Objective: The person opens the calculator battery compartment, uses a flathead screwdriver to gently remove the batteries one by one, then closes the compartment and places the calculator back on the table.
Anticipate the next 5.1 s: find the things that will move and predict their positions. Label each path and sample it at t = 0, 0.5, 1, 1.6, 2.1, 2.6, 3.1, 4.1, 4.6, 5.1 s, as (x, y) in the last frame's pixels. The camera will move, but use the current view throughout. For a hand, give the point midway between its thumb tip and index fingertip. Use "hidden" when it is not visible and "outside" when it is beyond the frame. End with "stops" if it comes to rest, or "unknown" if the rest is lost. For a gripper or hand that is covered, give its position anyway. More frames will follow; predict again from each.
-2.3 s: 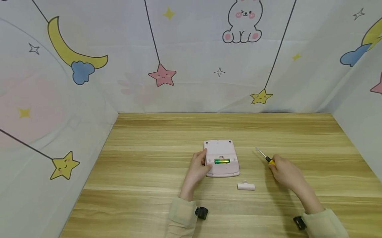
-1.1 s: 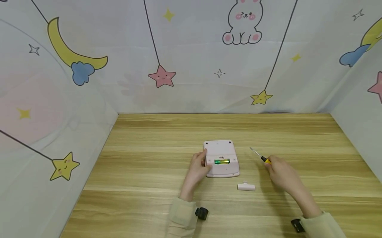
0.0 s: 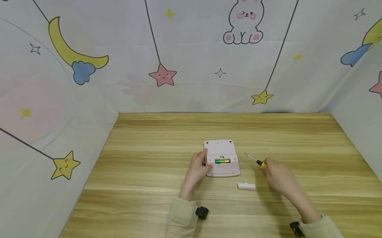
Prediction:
yellow-handled screwdriver: (264, 165) (261, 167) (257, 168) (253, 170) (252, 169) (250, 169) (249, 167) (240, 163) (235, 162) (232, 162)
right hand: (258, 166) (255, 168) (250, 169) (246, 171) (245, 170) (244, 170) (244, 168) (238, 165) (233, 163) (233, 163)

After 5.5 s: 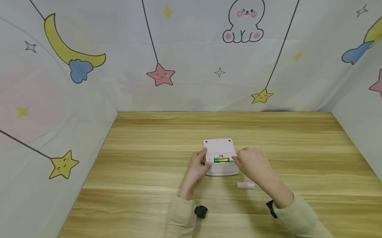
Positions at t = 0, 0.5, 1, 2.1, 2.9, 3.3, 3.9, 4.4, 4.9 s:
yellow-handled screwdriver: (232, 161) (237, 161) (245, 161) (250, 166) (250, 166) (251, 166) (251, 168) (253, 169) (255, 168)
right hand: (234, 162) (235, 160) (239, 160) (243, 162) (244, 163) (244, 162) (241, 166) (243, 167) (246, 167)

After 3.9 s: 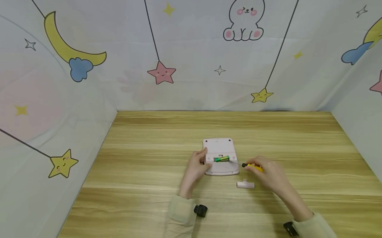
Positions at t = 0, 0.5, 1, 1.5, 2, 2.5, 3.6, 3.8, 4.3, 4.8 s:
yellow-handled screwdriver: (251, 167) (253, 167) (256, 167) (260, 165) (264, 164) (268, 163) (274, 166) (274, 166) (278, 165) (278, 167)
right hand: (241, 165) (243, 166) (246, 165) (250, 163) (253, 161) (258, 161) (264, 164) (265, 165) (268, 164) (269, 164)

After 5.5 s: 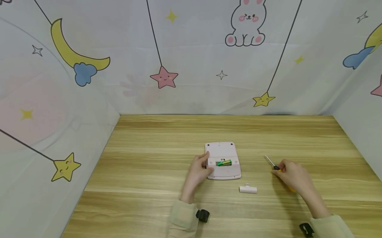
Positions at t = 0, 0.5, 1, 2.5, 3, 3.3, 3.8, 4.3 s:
right hand: (271, 171) (271, 172) (272, 172) (271, 170) (269, 167) (270, 165) (270, 159) (264, 157)

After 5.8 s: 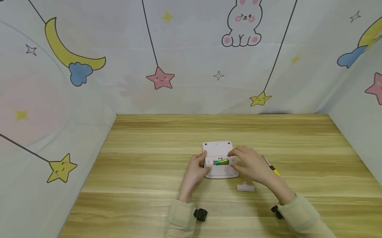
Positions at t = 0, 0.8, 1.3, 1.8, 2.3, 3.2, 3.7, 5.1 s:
green and gold battery: (221, 162) (221, 162) (221, 163) (222, 162) (222, 162) (222, 162) (223, 162) (233, 161)
right hand: (225, 160) (218, 162) (217, 163) (217, 163) (218, 162) (217, 162) (218, 162) (228, 161)

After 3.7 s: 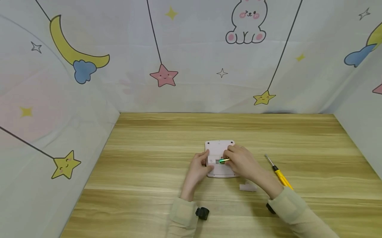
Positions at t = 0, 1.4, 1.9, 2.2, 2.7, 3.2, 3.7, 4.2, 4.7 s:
green and gold battery: (226, 161) (236, 161) (238, 160) (240, 161) (244, 163) (249, 165) (252, 169) stops
right hand: (221, 161) (231, 160) (234, 161) (235, 162) (239, 164) (244, 167) (247, 171) stops

